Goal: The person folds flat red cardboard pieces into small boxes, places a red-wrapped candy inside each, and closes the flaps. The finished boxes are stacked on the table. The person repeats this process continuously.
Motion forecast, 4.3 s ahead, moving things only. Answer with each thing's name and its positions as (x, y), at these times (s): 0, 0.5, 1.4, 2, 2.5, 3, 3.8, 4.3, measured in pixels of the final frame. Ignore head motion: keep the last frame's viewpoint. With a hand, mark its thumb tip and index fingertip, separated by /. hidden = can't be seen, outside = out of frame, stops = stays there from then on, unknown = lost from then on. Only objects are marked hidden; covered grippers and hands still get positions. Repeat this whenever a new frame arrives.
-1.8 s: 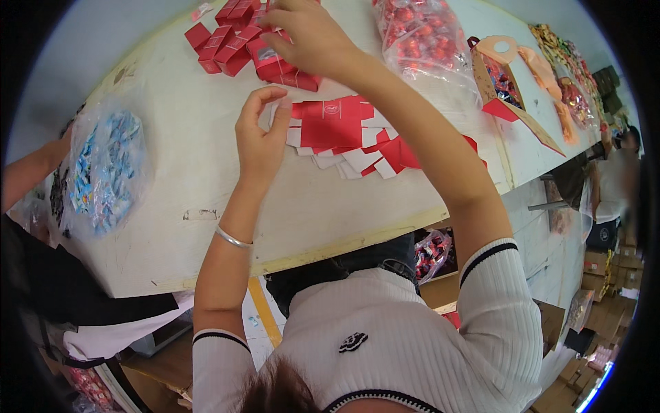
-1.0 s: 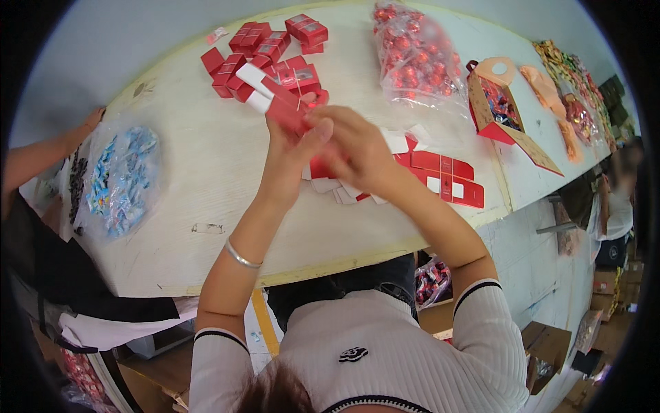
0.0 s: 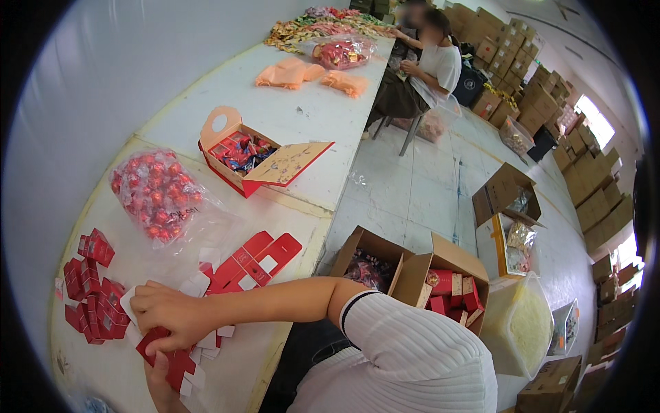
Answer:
red cardboard candy box: (163, 349) (147, 343) (157, 342) (165, 351) (167, 346) (154, 349) (148, 353) (153, 365)
left hand: (158, 351)/(151, 325) (124, 354)/(113, 320) (155, 332)/(126, 318) (158, 335)/(126, 314) (160, 332)/(128, 307) (136, 337)/(117, 316) (122, 356)/(139, 334) (133, 361)/(141, 334)
right hand: (156, 351)/(156, 336) (140, 340)/(117, 318) (151, 312)/(133, 311) (142, 313)/(135, 315) (147, 316)/(140, 317) (150, 343)/(128, 325) (199, 243)/(196, 235) (174, 239)/(161, 227)

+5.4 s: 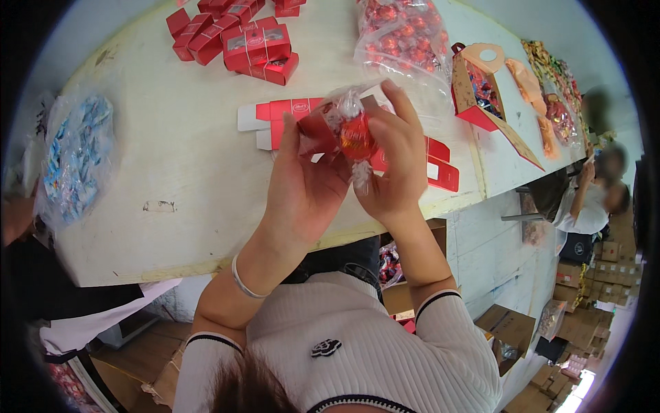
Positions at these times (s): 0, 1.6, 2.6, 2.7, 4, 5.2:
red cardboard candy box: (322, 130) (322, 87) (315, 103) (316, 104) (301, 80) (205, 14)
red cardboard candy box: (289, 119) (289, 119) (289, 119) (289, 119) (289, 119) (306, 77)
left hand: (285, 115)/(330, 110) (338, 102)/(313, 40) (322, 100)/(305, 35) (323, 102)/(309, 36) (293, 60)/(293, 33) (286, 103)/(299, 78)
right hand: (347, 142)/(362, 116) (361, 57)/(349, 45) (357, 69)/(346, 48) (356, 68)/(346, 48) (339, 67)/(338, 47) (326, 47)/(340, 25)

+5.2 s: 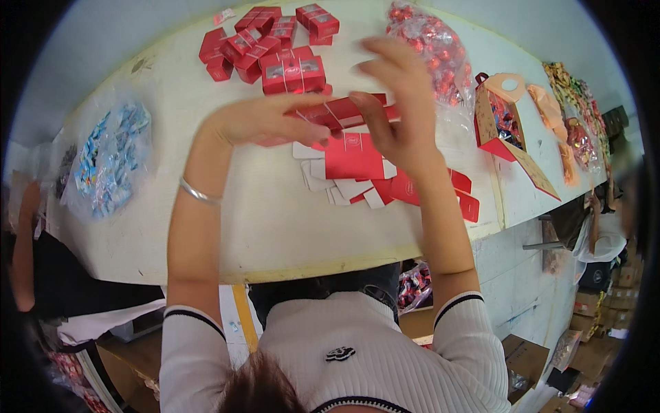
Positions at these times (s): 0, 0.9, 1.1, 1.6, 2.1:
red cardboard candy box: (340, 113) (334, 104) (323, 124) (331, 123) (360, 94)
left hand: (322, 135)/(332, 110) (317, 115)/(314, 80) (312, 122)/(337, 116) (344, 138)/(354, 111) (359, 139)/(345, 56)
right hand: (359, 86)/(372, 67) (378, 86)/(375, 61) (354, 97)/(366, 67) (336, 121)/(348, 102) (359, 106)/(377, 94)

